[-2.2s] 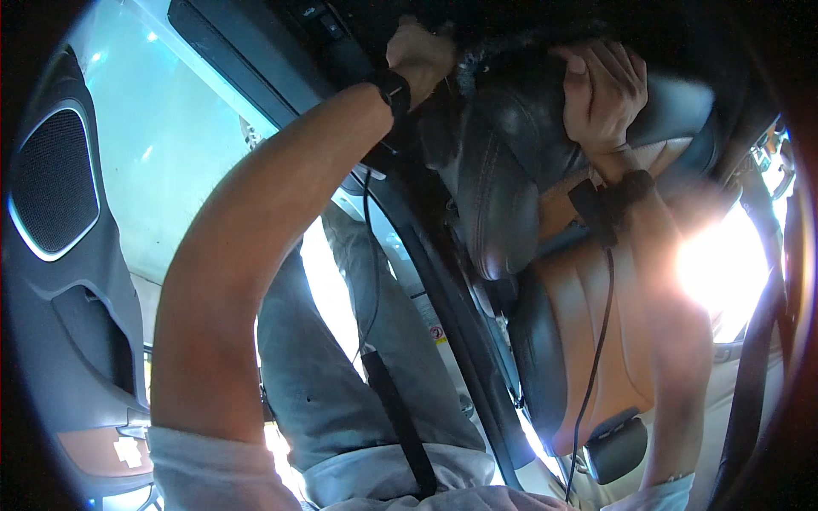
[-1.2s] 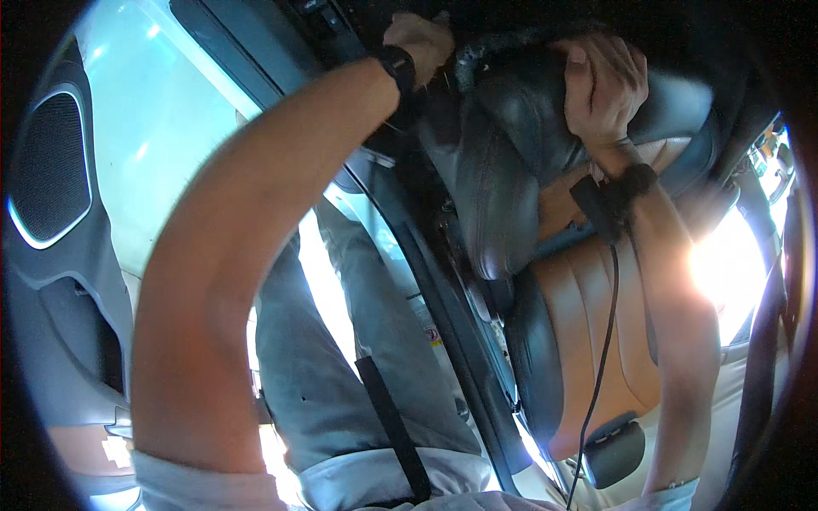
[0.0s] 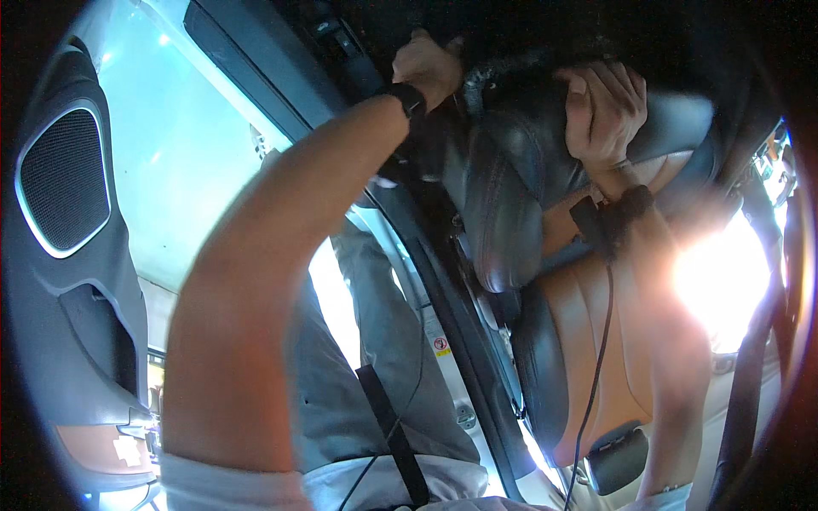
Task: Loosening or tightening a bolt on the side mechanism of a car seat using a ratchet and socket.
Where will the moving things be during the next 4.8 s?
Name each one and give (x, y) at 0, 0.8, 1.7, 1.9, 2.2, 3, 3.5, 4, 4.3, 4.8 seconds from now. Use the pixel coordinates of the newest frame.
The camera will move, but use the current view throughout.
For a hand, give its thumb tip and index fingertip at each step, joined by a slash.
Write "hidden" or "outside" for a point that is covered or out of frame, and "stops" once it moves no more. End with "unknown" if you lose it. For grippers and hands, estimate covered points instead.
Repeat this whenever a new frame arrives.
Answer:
chrome ratchet wrench with socket: hidden (421, 50) (441, 51) (422, 49) (389, 70) hidden hidden hidden (423, 68) (403, 68)
left hand: (442, 43)/(410, 46) (435, 54)/(409, 41) (447, 61)/(428, 40) (431, 58)/(416, 35) (389, 87)/(382, 67) (452, 125)/(466, 90) (483, 98)/(489, 66) outside (488, 1)/outside (502, 27)/(502, 8)
right hand: (560, 77)/(559, 73) (555, 79)/(551, 74) (569, 81)/(564, 76) (555, 78)/(552, 74) (566, 81)/(560, 74) (563, 81)/(557, 77) (559, 78)/(558, 75) (577, 79)/(566, 75) stops

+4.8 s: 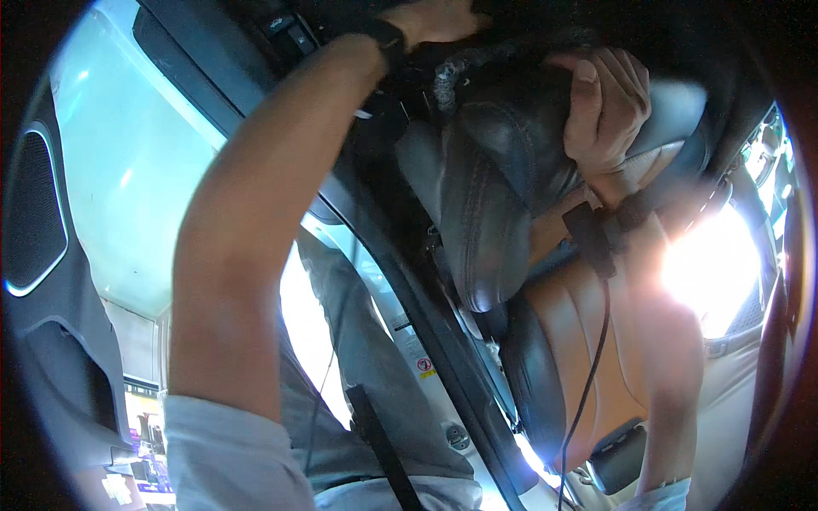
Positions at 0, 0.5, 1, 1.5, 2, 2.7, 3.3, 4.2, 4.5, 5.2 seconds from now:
chrome ratchet wrench with socket: (368, 64) (347, 65) (379, 52) (388, 54) (374, 59) (393, 61) (393, 72) (466, 46) (480, 48) (392, 68)
left hand: (477, 15)/outside (416, 10)/outside outside (464, 9)/outside outside (464, 3)/outside (443, 36)/(442, 23) (464, 37)/(457, 29) (487, 44)/(459, 44) outside/(410, 12)
right hand: (566, 59)/(552, 58) (560, 57)/(546, 59) (559, 58)/(546, 57) (564, 63)/(550, 62) (561, 63)/(546, 63) (561, 70)/(548, 69) (560, 70)/(548, 70) (549, 64)/(539, 63) (559, 65)/(548, 64) (559, 66)/(549, 68)

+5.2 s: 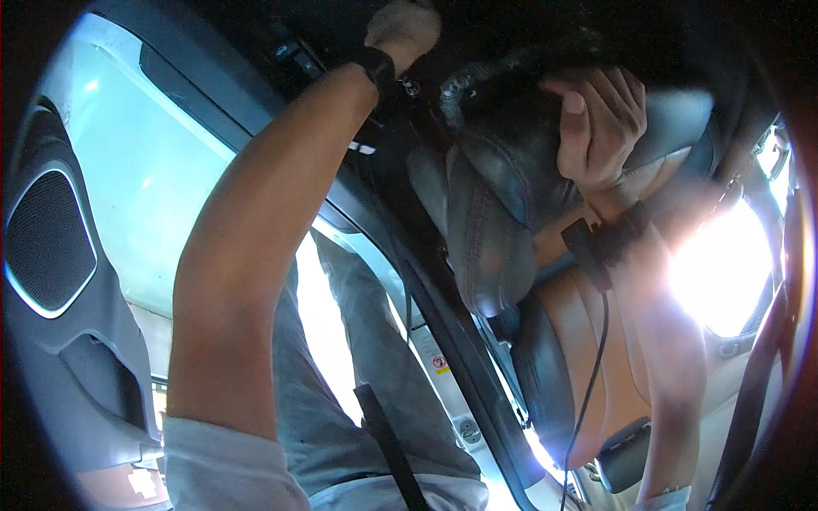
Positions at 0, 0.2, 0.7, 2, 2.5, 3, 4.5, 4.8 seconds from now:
chrome ratchet wrench with socket: (408, 79) (445, 57) (398, 74) (402, 78) (354, 27) (390, 59) (394, 60) (402, 64)
left hand: (441, 6)/(422, 21) (469, 34)/(455, 37) (447, 15)/(427, 22) (470, 16)/(450, 36) outside (362, 44)/(348, 33) (408, 67)/(386, 63) (415, 71)/(390, 56)

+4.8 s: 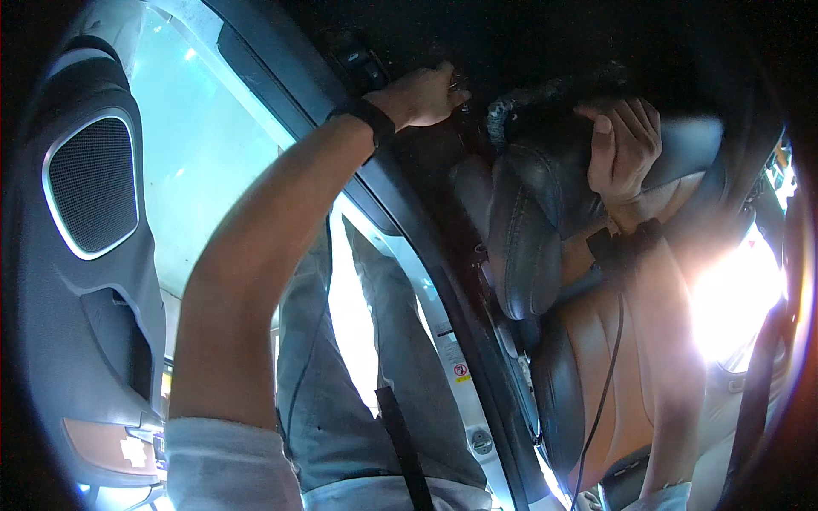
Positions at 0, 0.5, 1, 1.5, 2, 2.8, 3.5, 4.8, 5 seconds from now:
chrome ratchet wrench with socket: (454, 87) (429, 110) (442, 117) (424, 107) (449, 114) (426, 112) (452, 98) (457, 116) (446, 111)
left hand: (465, 94)/(443, 79) (420, 135)/(418, 112) (458, 137)/(443, 139) (417, 133)/(407, 127) (464, 131)/(445, 138) (425, 130)/(418, 126) (478, 153)/(463, 129) (468, 139)/(450, 144) (460, 132)/(444, 142)

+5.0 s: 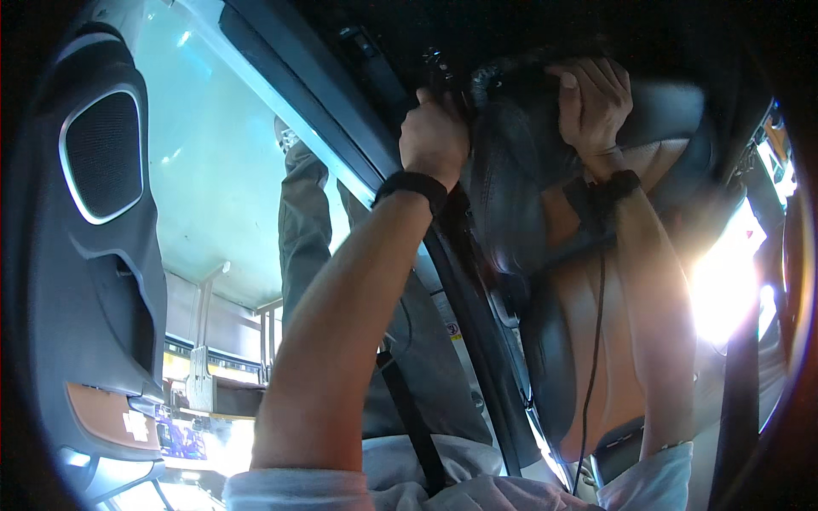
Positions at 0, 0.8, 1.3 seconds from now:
chrome ratchet wrench with socket: (436, 79) (431, 85) (452, 73)
left hand: (449, 97)/(434, 108) (447, 114)/(433, 104) (463, 100)/(442, 93)

